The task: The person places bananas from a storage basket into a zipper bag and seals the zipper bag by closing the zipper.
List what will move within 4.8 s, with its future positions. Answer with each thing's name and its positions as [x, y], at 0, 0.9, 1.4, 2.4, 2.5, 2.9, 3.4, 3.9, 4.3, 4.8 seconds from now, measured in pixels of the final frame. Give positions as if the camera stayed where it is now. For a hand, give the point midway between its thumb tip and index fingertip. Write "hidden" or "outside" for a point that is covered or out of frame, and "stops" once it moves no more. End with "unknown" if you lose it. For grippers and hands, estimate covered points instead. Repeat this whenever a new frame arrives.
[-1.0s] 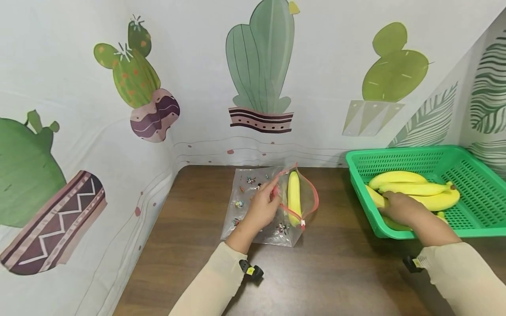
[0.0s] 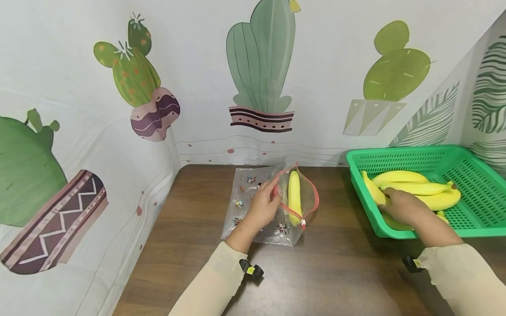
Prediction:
yellow banana: [377, 194] [377, 182] [381, 175] [382, 166] [381, 166] [374, 166] [363, 169] [352, 174] [337, 180] [322, 193]
right hand: [384, 199] [382, 195] [384, 188] [384, 177] [383, 177] [378, 177] [369, 178] [356, 182] [344, 187] [327, 199]

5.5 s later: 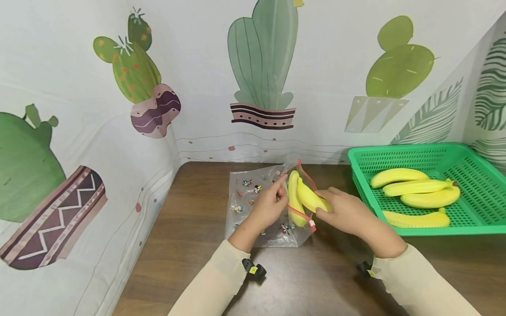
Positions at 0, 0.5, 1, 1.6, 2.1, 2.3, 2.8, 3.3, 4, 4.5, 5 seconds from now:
clear zipper bag with red zip: [270, 205] [269, 208] [266, 210] [260, 210] [258, 208] [258, 208] [258, 207] [259, 205] [277, 201] stops
yellow banana: [294, 199] [292, 203] [288, 207] [281, 210] [275, 211] [273, 210] [261, 212] [261, 212] [281, 213] stops
yellow banana: [310, 198] [303, 197] [299, 197] [294, 207] [286, 209] [284, 209] [275, 210] [276, 210] [295, 200] stops
right hand: [319, 202] [312, 201] [305, 197] [297, 201] [294, 205] [292, 207] [291, 212] [291, 206] [307, 198] [310, 204] [311, 198]

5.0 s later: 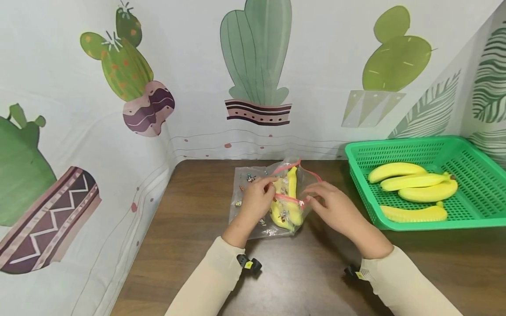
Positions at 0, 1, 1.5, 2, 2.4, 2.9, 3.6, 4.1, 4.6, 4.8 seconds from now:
yellow banana: [414, 215] [414, 215] [414, 215] [414, 215] [412, 215] [410, 214] [403, 208] [400, 197] [397, 186] [394, 182]
right hand: [308, 195] [353, 184] [378, 185] [383, 196] [389, 210] [394, 215] [388, 206] [389, 195] [390, 187] [390, 184]

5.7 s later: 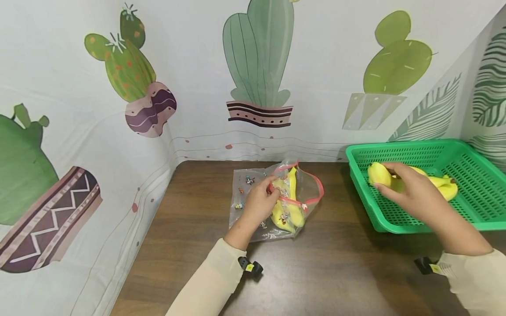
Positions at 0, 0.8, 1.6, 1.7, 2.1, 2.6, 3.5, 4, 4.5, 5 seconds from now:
clear zipper bag with red zip: [275, 201] [275, 200] [275, 201] [275, 200] [275, 200] [274, 200] [269, 201] [266, 200] stops
yellow banana: [277, 213] [278, 212] [277, 213] [277, 213] [278, 213] [278, 213] [273, 215] [266, 204] [256, 198] [252, 198]
yellow banana: [293, 198] [293, 198] [293, 198] [293, 198] [293, 198] [293, 198] [288, 204] [282, 204] [275, 203] [267, 203]
yellow banana: [384, 177] [375, 173] [342, 176] [339, 179] [330, 186] [318, 195] [302, 198] [296, 197] [288, 197] [285, 201]
left hand: [280, 183] [281, 182] [281, 182] [281, 181] [281, 181] [283, 180] [288, 179] [288, 179] [290, 178] [292, 180]
right hand: [381, 177] [369, 176] [351, 184] [348, 185] [342, 193] [330, 197] [309, 201] [304, 204] [300, 205] [296, 204]

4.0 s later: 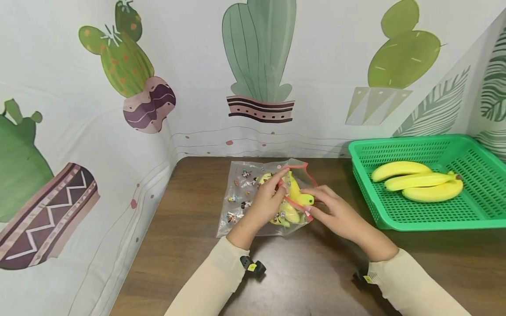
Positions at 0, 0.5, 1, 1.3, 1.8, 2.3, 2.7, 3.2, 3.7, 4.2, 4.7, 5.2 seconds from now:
yellow banana: [266, 202] [256, 195] [253, 195] [251, 196] [245, 197] stops
yellow banana: [283, 202] [276, 201] [268, 201] hidden hidden hidden hidden hidden hidden hidden hidden hidden
yellow banana: [297, 195] [289, 194] [286, 199] [281, 202] stops
right hand: [306, 202] [301, 203] [297, 201] [294, 198] [296, 203] [294, 202] [293, 198] [300, 201] [318, 194] [333, 186] [351, 180] [368, 178]

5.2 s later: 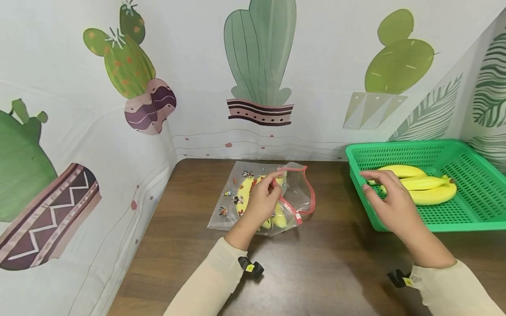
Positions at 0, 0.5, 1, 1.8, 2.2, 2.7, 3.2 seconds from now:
right hand: [365, 180] [378, 181] [382, 186] [386, 191] [388, 193] [394, 196] [390, 194]

